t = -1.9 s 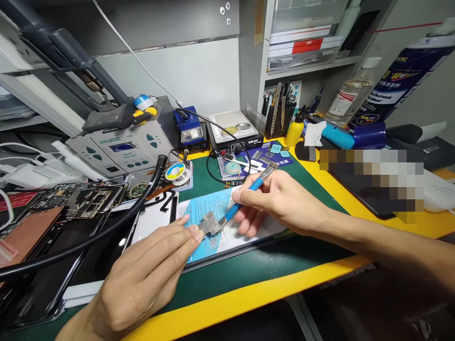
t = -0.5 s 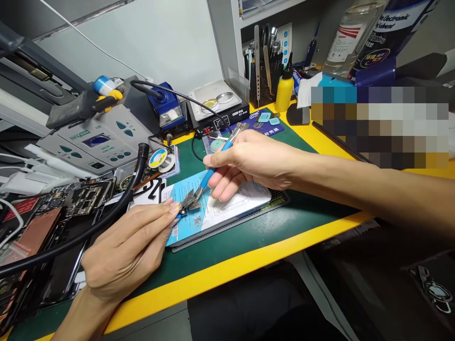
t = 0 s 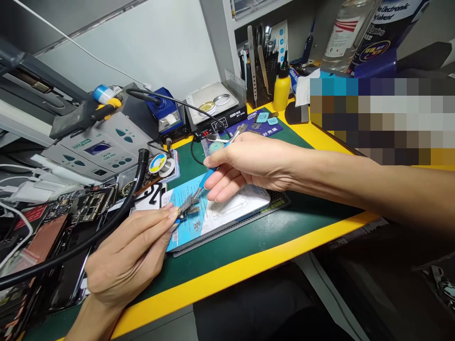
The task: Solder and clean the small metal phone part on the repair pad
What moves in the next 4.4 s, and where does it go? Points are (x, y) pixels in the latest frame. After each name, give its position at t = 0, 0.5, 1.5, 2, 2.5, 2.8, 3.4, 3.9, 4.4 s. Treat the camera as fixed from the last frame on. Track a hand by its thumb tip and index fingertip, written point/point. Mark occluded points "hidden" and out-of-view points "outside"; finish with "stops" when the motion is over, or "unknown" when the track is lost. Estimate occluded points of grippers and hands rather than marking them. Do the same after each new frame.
blue-handled scraper knife: (216, 165) (213, 167) (215, 162) (219, 162) (219, 159) (217, 159) (218, 155) (217, 162) (220, 169)
right hand: (205, 164)/(204, 174) (200, 169)/(200, 177) (203, 166)/(209, 181) (200, 170)/(209, 185) (205, 162)/(210, 181) (203, 169)/(210, 189) (204, 162)/(211, 186) (202, 171)/(206, 194) (208, 175)/(212, 198)

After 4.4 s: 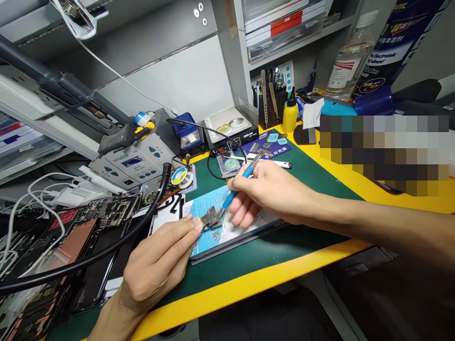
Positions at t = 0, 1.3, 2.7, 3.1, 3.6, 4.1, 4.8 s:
small metal phone part with blue tab: (210, 219) (209, 220) (195, 224) (195, 224) (188, 225) (183, 226) (186, 225)
blue-handled scraper knife: (240, 185) (244, 187) (232, 189) (231, 189) (219, 189) stops
left hand: (188, 238)/(203, 230) (191, 239)/(205, 233) (186, 234)/(188, 228) (189, 235)/(184, 222) (190, 234)/(190, 224) (184, 236)/(182, 225) (185, 238)/(187, 231)
right hand: (228, 189)/(234, 210) (232, 190)/(240, 212) (227, 178)/(226, 202) (226, 177)/(225, 201) (219, 182)/(219, 200) (214, 177)/(218, 197) (205, 186)/(222, 199)

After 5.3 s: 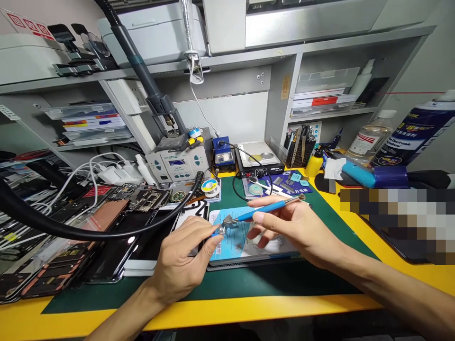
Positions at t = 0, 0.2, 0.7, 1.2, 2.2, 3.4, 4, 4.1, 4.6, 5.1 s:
small metal phone part with blue tab: (225, 225) (225, 230) (221, 232) (222, 234) (217, 238) (225, 227) (218, 224) (217, 224) (215, 227) (211, 221)
blue-handled scraper knife: (264, 209) (268, 212) (269, 207) (266, 212) (276, 210) (262, 245) (252, 254) (250, 255) (252, 251) (255, 257)
left hand: (216, 240)/(224, 236) (218, 242)/(225, 232) (215, 243)/(222, 234) (216, 244)/(225, 236) (214, 247)/(222, 236) (219, 234)/(218, 243) (211, 223)/(216, 231) (209, 222)/(214, 228) (209, 220)/(214, 233) (203, 213)/(209, 226)
right hand: (254, 213)/(248, 208) (254, 215)/(249, 216) (261, 208)/(258, 207) (257, 215)/(253, 214) (264, 216)/(259, 215) (254, 242)/(239, 235) (260, 257)/(237, 242) (260, 262)/(235, 246) (254, 248)/(235, 241) (253, 260)/(237, 248)

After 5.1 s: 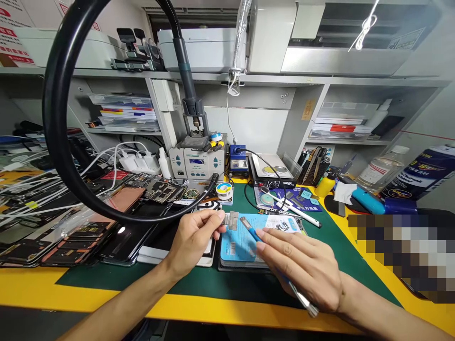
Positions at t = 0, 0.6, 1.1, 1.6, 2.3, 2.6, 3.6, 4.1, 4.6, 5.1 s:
small metal phone part with blue tab: (231, 221) (239, 228) (240, 232) (246, 232) (244, 228) (243, 229) (240, 226) (241, 225) (240, 227) (239, 229)
blue-handled scraper knife: (274, 260) (304, 225) (343, 273) (265, 258) (259, 249) (260, 250) (257, 245) (260, 248) (256, 252) (255, 248)
left hand: (226, 212)/(226, 226) (237, 235)/(237, 233) (240, 239)/(239, 236) (245, 240)/(238, 246) (245, 232)/(236, 241) (245, 231)/(236, 239) (241, 230)/(234, 239) stops
right hand: (272, 264)/(257, 250) (290, 228)/(280, 214) (343, 249)/(307, 242) (263, 256)/(259, 236) (257, 254)/(253, 228) (260, 257)/(254, 236) (254, 247)/(249, 232) (254, 247)/(248, 229) (256, 258)/(246, 236) (258, 255)/(247, 233)

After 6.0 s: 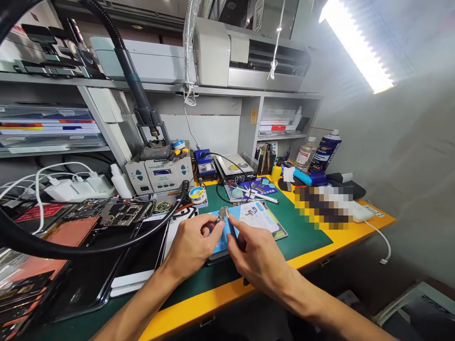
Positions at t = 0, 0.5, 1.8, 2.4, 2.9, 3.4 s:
small metal phone part with blue tab: (221, 215) (221, 215) (218, 214) (206, 201) (196, 201) (207, 207)
blue-handled scraper knife: (233, 232) (233, 242) (245, 230) (256, 244) (293, 186) (281, 174)
left hand: (225, 223)/(222, 228) (223, 220)/(220, 226) (223, 220)/(219, 219) (212, 211)/(207, 212) (199, 203)/(195, 206) (209, 210)/(206, 213)
right hand: (231, 236)/(224, 219) (231, 244)/(222, 231) (239, 210)/(231, 215) (248, 222)/(237, 218) (294, 197)/(287, 190) (274, 168)/(274, 179)

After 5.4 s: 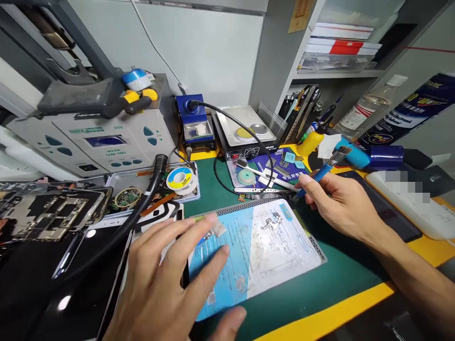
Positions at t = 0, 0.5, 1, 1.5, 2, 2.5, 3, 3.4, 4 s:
small metal phone part with blue tab: (214, 230) (210, 224) (208, 228) (208, 228) (203, 229) (184, 216) (197, 229) (205, 234) (205, 232)
blue-handled scraper knife: hidden (321, 175) (325, 172) (325, 170) (336, 166) (332, 173) (326, 178) (324, 185) (274, 214)
left hand: (224, 290)/(229, 255) (231, 298)/(230, 261) (182, 252)/(185, 249) (183, 252)/(191, 246) (189, 254)/(188, 235) (173, 238)/(165, 219) (182, 246)/(181, 227) (190, 251)/(194, 235) (198, 253)/(196, 234)

